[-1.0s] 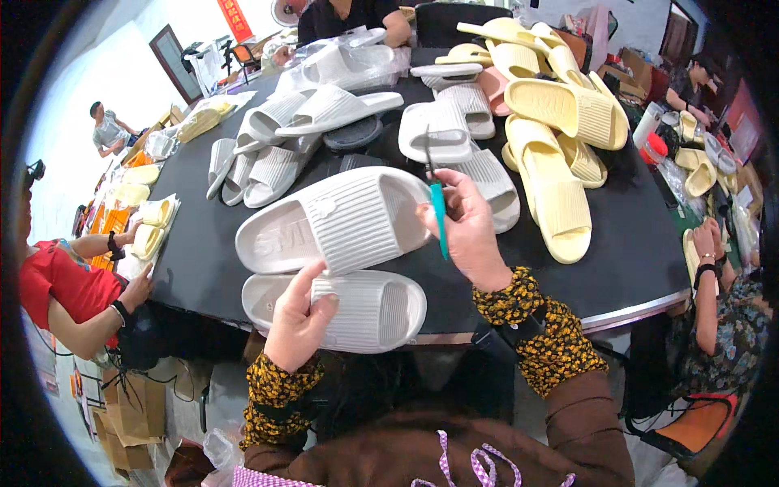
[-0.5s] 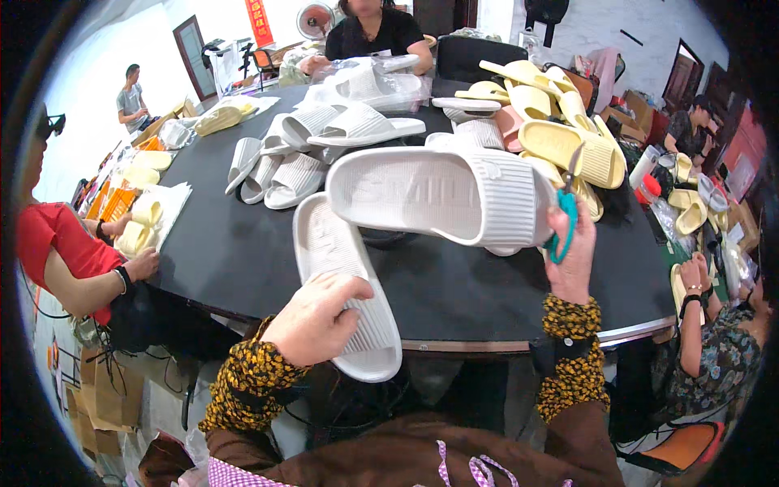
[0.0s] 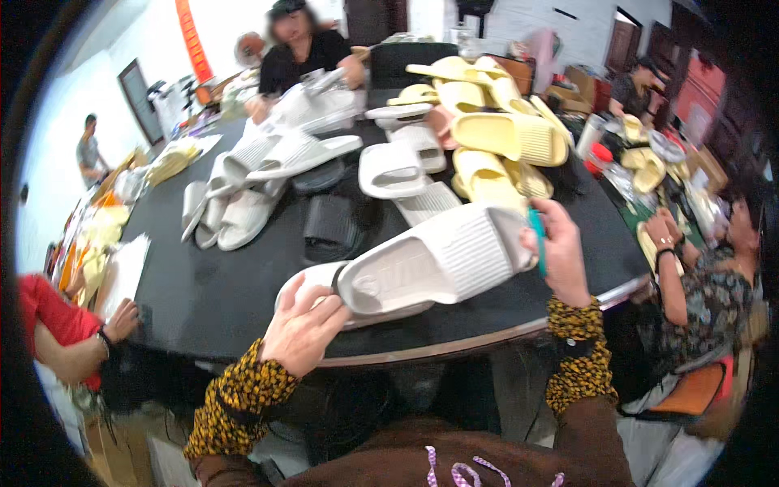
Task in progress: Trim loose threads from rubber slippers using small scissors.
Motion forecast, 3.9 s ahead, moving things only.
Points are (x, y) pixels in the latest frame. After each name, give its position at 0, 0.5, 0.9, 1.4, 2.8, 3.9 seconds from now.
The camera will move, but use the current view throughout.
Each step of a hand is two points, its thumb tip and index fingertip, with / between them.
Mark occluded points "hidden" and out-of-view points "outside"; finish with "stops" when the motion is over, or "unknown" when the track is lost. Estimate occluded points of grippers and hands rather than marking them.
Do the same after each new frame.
small teal-handled scissors: (536, 229) (487, 246) (463, 252) (540, 265) (577, 282) (575, 270)
light grey ribbed slipper: (438, 259) (410, 273) (394, 278) (458, 275) (555, 200) (555, 200)
light grey ribbed slipper: (335, 298) (327, 301) (321, 297) (374, 285) (577, 220) (577, 220)
off-white ribbed slipper: (428, 205) (428, 205) (428, 205) (428, 205) (428, 205) (463, 213)
left hand: (330, 332)/(346, 315) (306, 329)/(290, 275) (306, 327)/(287, 276) (339, 309)/(322, 260) (485, 192)/(470, 179) (453, 219)/(450, 198)
right hand: (522, 234)/(528, 202) (476, 254)/(482, 232) (453, 262)/(457, 240) (527, 274)/(527, 253) (573, 280)/(573, 267) (571, 267)/(572, 256)

